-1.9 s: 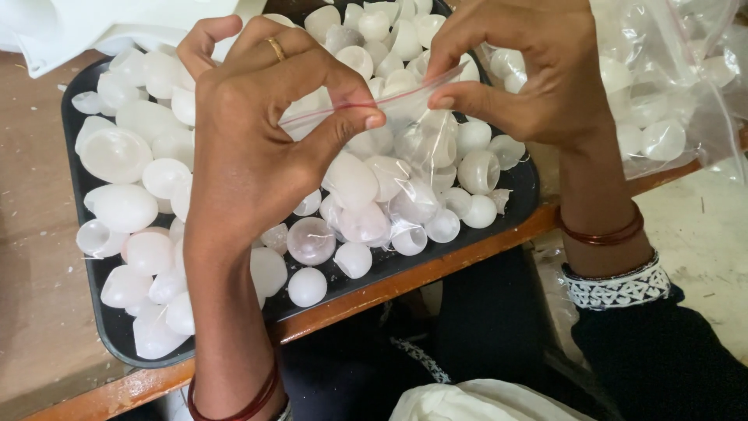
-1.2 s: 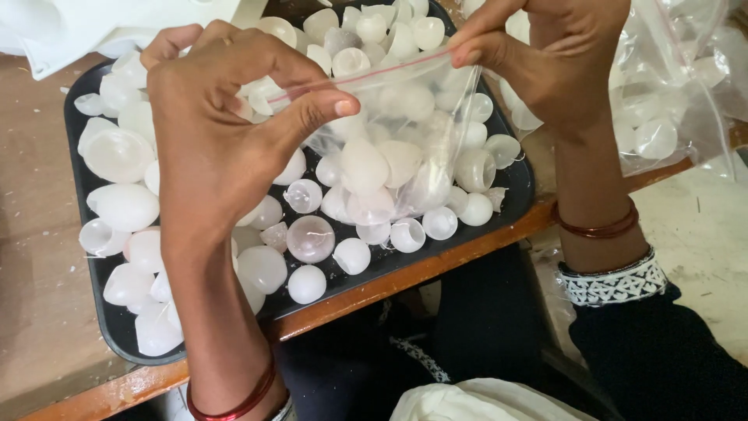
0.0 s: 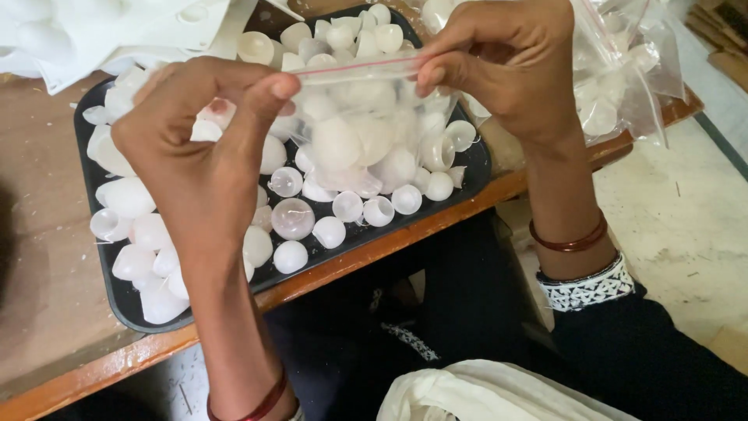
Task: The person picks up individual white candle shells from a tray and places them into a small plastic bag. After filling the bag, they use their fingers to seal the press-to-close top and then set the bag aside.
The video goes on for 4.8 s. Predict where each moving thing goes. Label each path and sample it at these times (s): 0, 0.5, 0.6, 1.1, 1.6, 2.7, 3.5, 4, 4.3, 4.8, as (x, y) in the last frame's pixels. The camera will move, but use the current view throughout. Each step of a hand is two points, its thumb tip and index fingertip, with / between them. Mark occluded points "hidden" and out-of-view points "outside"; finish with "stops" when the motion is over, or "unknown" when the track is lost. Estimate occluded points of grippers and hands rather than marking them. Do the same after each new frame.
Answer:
clear zip bag of candle shells: (360, 129) (388, 155) (358, 154) (441, 131) (594, 42) (520, 63) stops
clear zip bag with red seal: hidden hidden hidden hidden hidden hidden hidden (556, 206) (402, 197) (378, 195)
left hand: (303, 86)/(286, 90) (412, 214)/(403, 170) (381, 198)/(381, 183) (400, 184)/(379, 156) (509, 105)/(501, 39) (475, 170)/(467, 123) (424, 203)/(425, 176) (393, 208)/(406, 191) (301, 241)/(342, 213) (323, 231)/(320, 217)
right hand: (425, 70)/(423, 65) (433, 59)/(402, 21) (438, 101)/(417, 32) (492, 161)/(478, 116) (546, 122)/(572, 107) (661, 252)/(657, 259) (564, 292)/(567, 288) (634, 190)/(603, 192) (434, 148)/(423, 152) (414, 174)/(427, 150)

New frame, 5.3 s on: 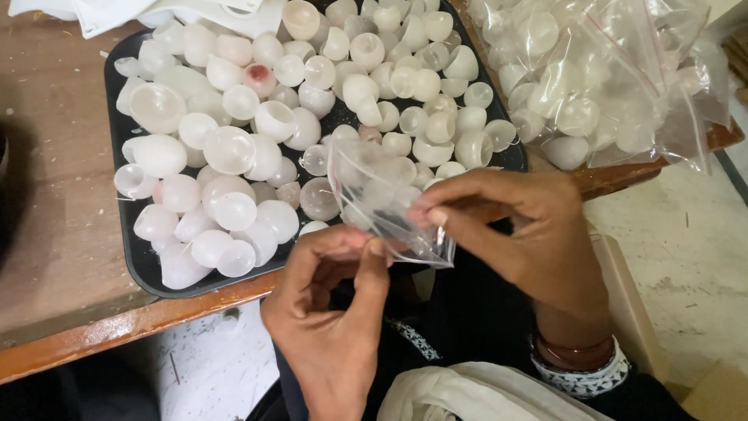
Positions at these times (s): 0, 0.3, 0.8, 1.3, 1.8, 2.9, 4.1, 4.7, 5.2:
clear zip bag with red seal: (386, 208) (358, 207) (347, 186) (224, 246) (343, 203) (408, 189) (336, 160) (377, 166) (352, 138)
white candle shell: (409, 209) (409, 209) (409, 209) (409, 209) (417, 205) (473, 136) hidden hidden hidden
white candle shell: (381, 201) (381, 201) (381, 201) (381, 201) (381, 201) hidden (405, 176) (420, 134) hidden
left hand: (386, 245)/(378, 235) (375, 243)/(334, 225) (328, 250)/(327, 181) (201, 264)/(164, 198) (296, 194)/(298, 130) (384, 173)/(386, 115) (293, 168)/(298, 89) (344, 163)/(350, 87) (310, 135)/(315, 71)
right hand: (435, 217)/(425, 200) (420, 215)/(406, 204) (418, 186)/(380, 155) (468, 150)/(454, 134) (422, 224)/(414, 193) (491, 155)/(485, 98) (400, 203)/(395, 181) (448, 157)/(434, 95) (426, 179)/(431, 158)

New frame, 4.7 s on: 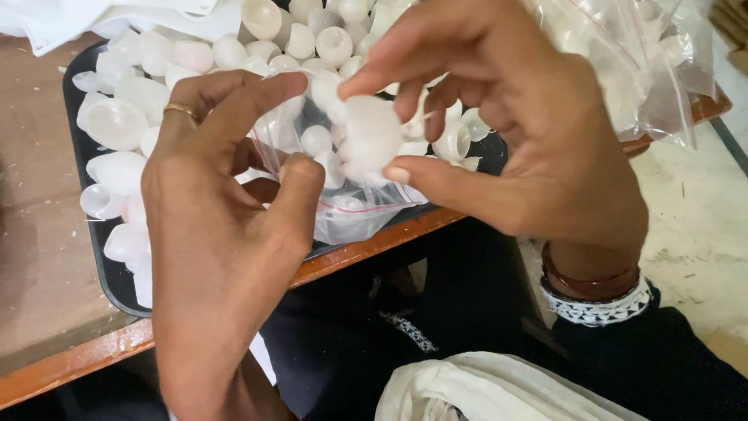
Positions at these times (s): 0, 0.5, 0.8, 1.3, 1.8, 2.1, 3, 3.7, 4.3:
clear zip bag with red seal: (333, 170) (301, 142) (290, 131) (286, 131) (310, 137) (314, 144) (298, 138) (303, 143) (316, 131)
white candle shell: (331, 222) (331, 222) (331, 222) (331, 222) (405, 101) hidden hidden hidden hidden
white candle shell: (377, 173) (377, 173) (377, 173) hidden hidden hidden (378, 193) (346, 118) hidden
left hand: (295, 168)/(294, 84) (250, 142)/(250, 69) (221, 149)/(223, 69) (215, 137)/(214, 70) (246, 145)/(245, 62) (258, 149)/(264, 71) (222, 146)/(220, 76) (254, 151)/(246, 72) (240, 98)/(238, 65)
right hand: (406, 155)/(383, 89) (387, 180)/(390, 157) (398, 137)/(405, 74) (365, 231)/(353, 189) (416, 139)/(402, 44) (362, 178)/(349, 94) (380, 218)/(381, 175) (358, 161)/(363, 76) (396, 125)/(396, 106)

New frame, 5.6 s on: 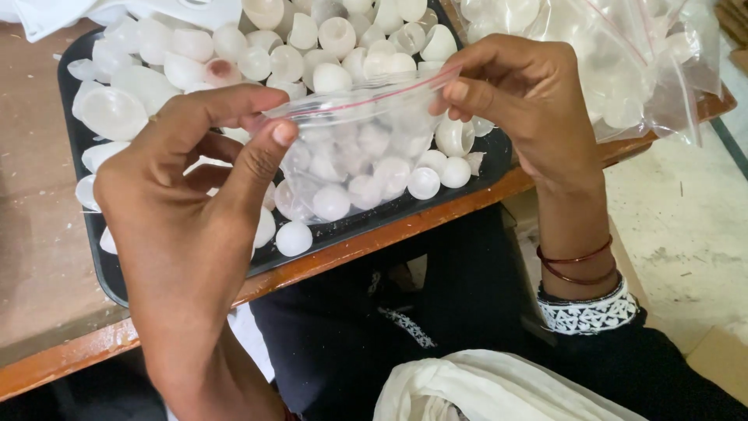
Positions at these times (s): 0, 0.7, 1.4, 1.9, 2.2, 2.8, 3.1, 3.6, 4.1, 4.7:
clear zip bag with red seal: (356, 146) (368, 134) (368, 130) (370, 161) (370, 156) (395, 141) (408, 151) (409, 161) (406, 165) (399, 170)
white candle shell: (293, 239) (293, 239) (358, 215) (373, 125) (362, 181) hidden hidden hidden hidden hidden
left hand: (296, 122)/(275, 96) (285, 95)/(292, 81) (287, 112)/(292, 82) (297, 138)/(303, 93) (281, 125)/(294, 87) (415, 151)/(373, 87) (416, 154)/(403, 128) (432, 148)/(415, 131) stops
right hand: (451, 89)/(447, 87) (343, 258)/(321, 242) (377, 230)/(358, 200) (391, 152)/(382, 93) (445, 150)/(437, 89) (445, 132)/(446, 118) (448, 142)/(451, 129) (445, 144)/(450, 127) (451, 141)/(452, 121) (450, 139)/(451, 126)

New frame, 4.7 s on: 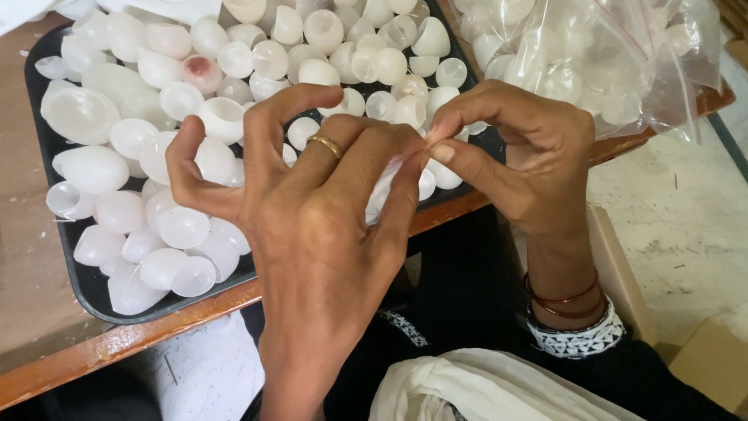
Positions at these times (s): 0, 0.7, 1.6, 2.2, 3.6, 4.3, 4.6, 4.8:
clear zip bag with red seal: (388, 178) (389, 177) (387, 178) (380, 179) (383, 184) (369, 182) (371, 186) (359, 186)
left hand: (415, 159)/(404, 137) (395, 173)/(388, 159) (398, 178)/(389, 160) (399, 167)/(381, 153) (368, 172)/(363, 165) (368, 183)/(342, 161) (366, 178)/(349, 168) (369, 181)/(348, 163)
right hand: (440, 144)/(441, 131) (429, 159)/(433, 137) (422, 154)/(433, 149) (420, 157)/(428, 147) (412, 159)/(420, 152) (407, 167)/(413, 154) stops

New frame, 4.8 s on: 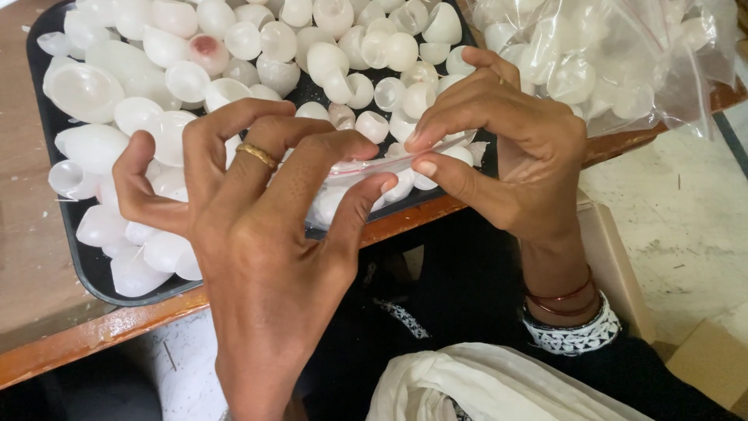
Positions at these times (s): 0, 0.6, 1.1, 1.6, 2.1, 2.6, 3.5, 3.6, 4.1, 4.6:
clear zip bag with red seal: (374, 175) (375, 174) (395, 167) (385, 164) (379, 163) (391, 163) (409, 158) stops
left hand: (386, 170)/(365, 150) (394, 165)/(367, 146) (388, 164)/(372, 156) (384, 155)/(370, 147) (380, 176)/(353, 166) (351, 176)/(349, 171) (386, 161)/(389, 161) (387, 158)/(390, 159) (400, 153)/(389, 150) (385, 149)/(376, 146)
right hand: (418, 160)/(429, 143) (416, 158)/(426, 145) (413, 158)/(425, 148) (420, 152)/(434, 129) (451, 125)/(461, 113) (448, 125)/(458, 115) (432, 146)/(443, 132) stops

